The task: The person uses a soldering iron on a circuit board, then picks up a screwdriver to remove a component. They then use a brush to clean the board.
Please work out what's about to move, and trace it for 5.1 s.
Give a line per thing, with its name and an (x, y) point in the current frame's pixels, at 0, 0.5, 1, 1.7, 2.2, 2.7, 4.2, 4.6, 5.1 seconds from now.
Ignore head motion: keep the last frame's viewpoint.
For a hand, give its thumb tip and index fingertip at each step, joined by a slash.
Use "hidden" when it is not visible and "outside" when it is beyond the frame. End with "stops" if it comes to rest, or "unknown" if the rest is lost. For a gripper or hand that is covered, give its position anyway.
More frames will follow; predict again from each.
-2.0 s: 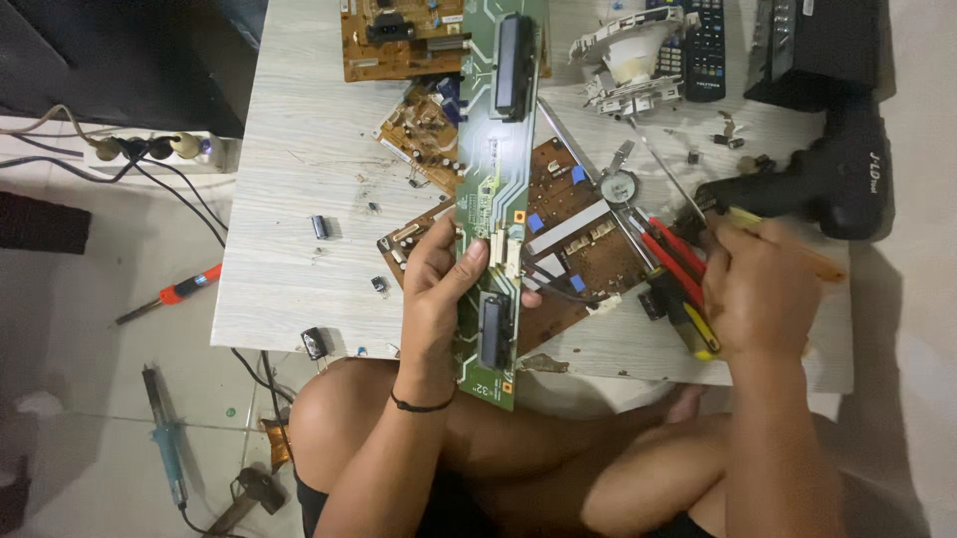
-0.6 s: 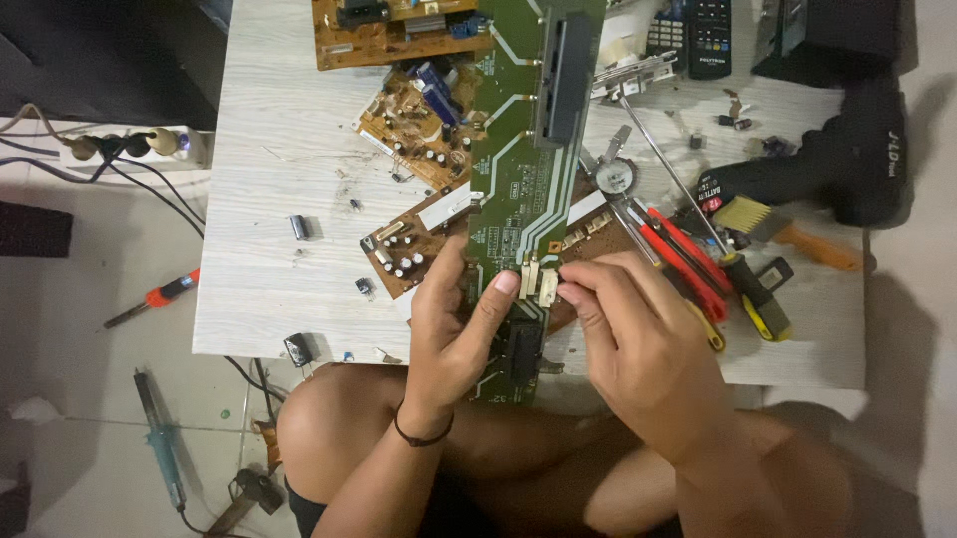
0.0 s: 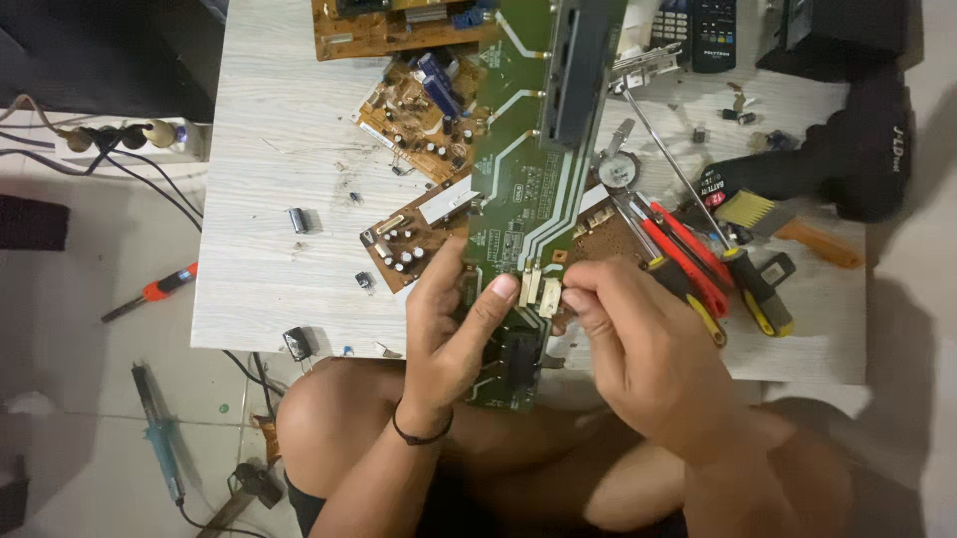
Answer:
long green circuit board: (534, 187) (569, 199) (561, 202) (570, 206) (460, 185) (516, 200) (556, 189) (559, 182) (525, 204)
white cable connector: (550, 296) (558, 318) (547, 326) (547, 321) (594, 301) (595, 293) (594, 287) (592, 276) (579, 304)
left hand: (507, 277)/(507, 226) (517, 294)/(516, 283) (507, 301)/(511, 279) (512, 294)/(516, 279) (460, 264)/(459, 231) (497, 269)/(510, 236) (544, 314)/(519, 273) (552, 311)/(526, 259) (530, 302)/(514, 266)
right hand: (577, 300)/(571, 291) (566, 331)/(586, 344) (562, 338)/(579, 351) (563, 329)/(593, 356) (611, 305)/(600, 330) (612, 294)/(579, 309) (602, 296)/(610, 274) (600, 287)/(615, 263) (584, 312)/(595, 286)

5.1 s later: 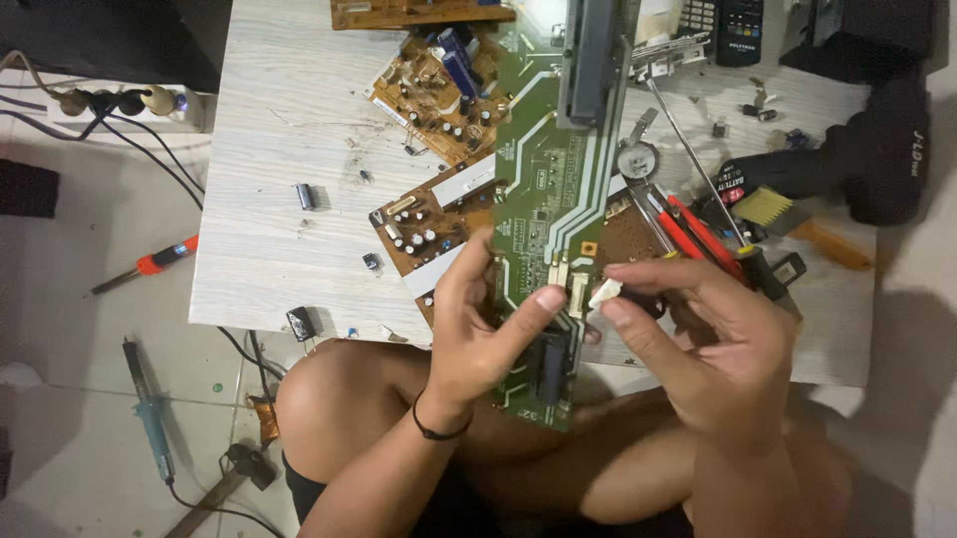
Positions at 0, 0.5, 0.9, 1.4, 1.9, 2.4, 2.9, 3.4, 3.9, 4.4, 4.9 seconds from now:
long green circuit board: (555, 187) (563, 194) (564, 173) (583, 158) (598, 164) (500, 154) (494, 156) (484, 128) (481, 108) (503, 97) (678, 171)
white cable connector: (606, 293) (596, 290) (601, 272) (634, 252) (635, 262) (612, 243) (603, 204) hidden hidden hidden hidden
left hand: (556, 288)/(538, 251) (550, 282)/(548, 237) (555, 272)/(550, 227) (561, 269)/(557, 246) (566, 274)/(565, 246) (504, 232)/(494, 176) (544, 276)/(477, 158) (517, 286)/(482, 171) (506, 257)/(477, 176) (512, 263)/(468, 163) (596, 346)/(588, 224)
right hand: (609, 301)/(621, 275) (606, 302)/(614, 273) (607, 286)/(615, 257) (647, 262)/(646, 234) (625, 276)/(632, 250) (620, 252)/(603, 230) (619, 235)/(596, 224) (680, 206)/(674, 190) (809, 239)/(807, 228) (797, 241)/(791, 230) (635, 244)/(650, 191)

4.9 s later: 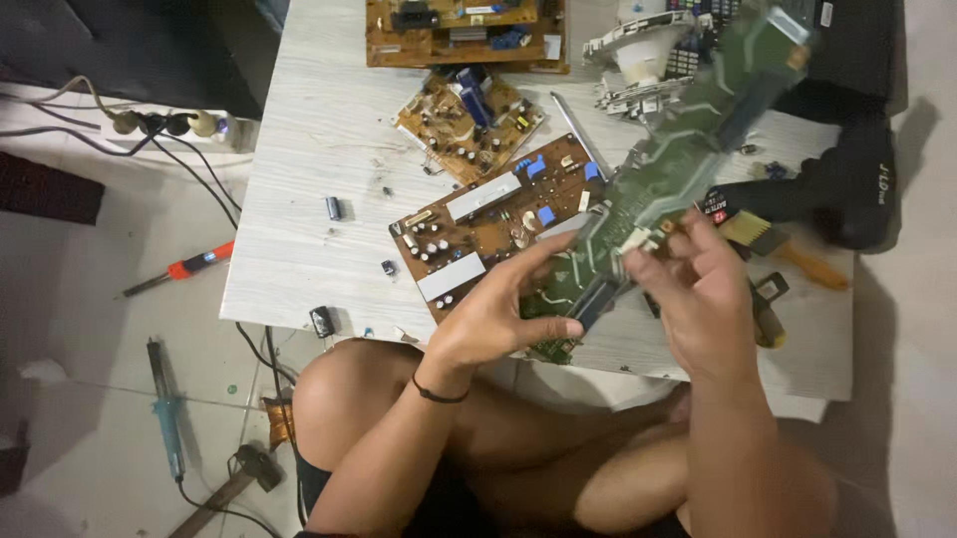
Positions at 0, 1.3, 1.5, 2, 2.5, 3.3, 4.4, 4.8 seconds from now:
long green circuit board: (665, 187) (617, 186) (634, 198) (629, 204) (629, 203) (633, 201) (637, 205) (639, 208)
orange-handled brush: (782, 248) (794, 221) (784, 270) (695, 251) (692, 236) (688, 231) (641, 300) (689, 257)
left hand: (594, 339)/(588, 233) (491, 221)/(526, 217) (498, 230)/(484, 275) (501, 233)/(490, 278) (499, 235)/(501, 272) (493, 224)/(565, 241) (520, 230)/(550, 206) (537, 236)/(560, 222)
right hand: (628, 249)/(642, 205) (848, 252)/(891, 228) (839, 246)/(844, 240) (701, 248)/(710, 256) (694, 237)/(708, 242) (700, 230)/(717, 232) (645, 288)/(660, 285) (701, 249)/(722, 246)

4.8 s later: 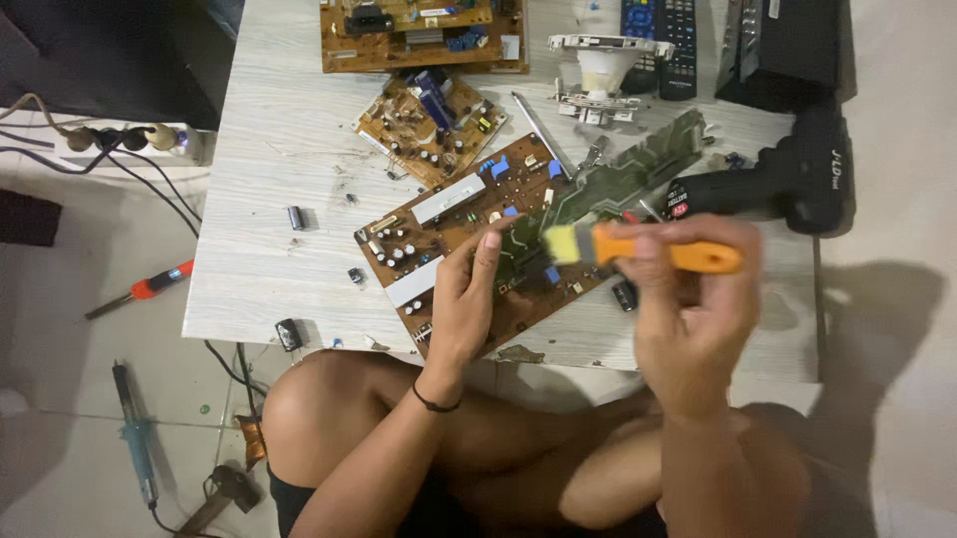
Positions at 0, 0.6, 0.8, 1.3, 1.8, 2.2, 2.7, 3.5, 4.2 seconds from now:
orange-handled brush: (640, 248) (639, 252) (613, 254) (615, 273) (678, 223) (651, 217) (697, 191) (609, 245) (698, 208)
left hand: (495, 235)/(520, 219) (488, 233)/(516, 215) (487, 232)/(516, 214) (489, 233)/(518, 219) (482, 233)/(506, 221) (492, 230)/(509, 223) (503, 245)/(504, 228) (497, 241)/(498, 221) (496, 238)/(501, 218)
right hand: (648, 240)/(669, 236) (640, 259)/(656, 261) (626, 260)/(629, 264) (615, 283)/(636, 285) (690, 216)/(719, 212) (657, 215)/(667, 212) (693, 185)/(699, 185) (605, 238)/(612, 236) (706, 201)/(710, 200)

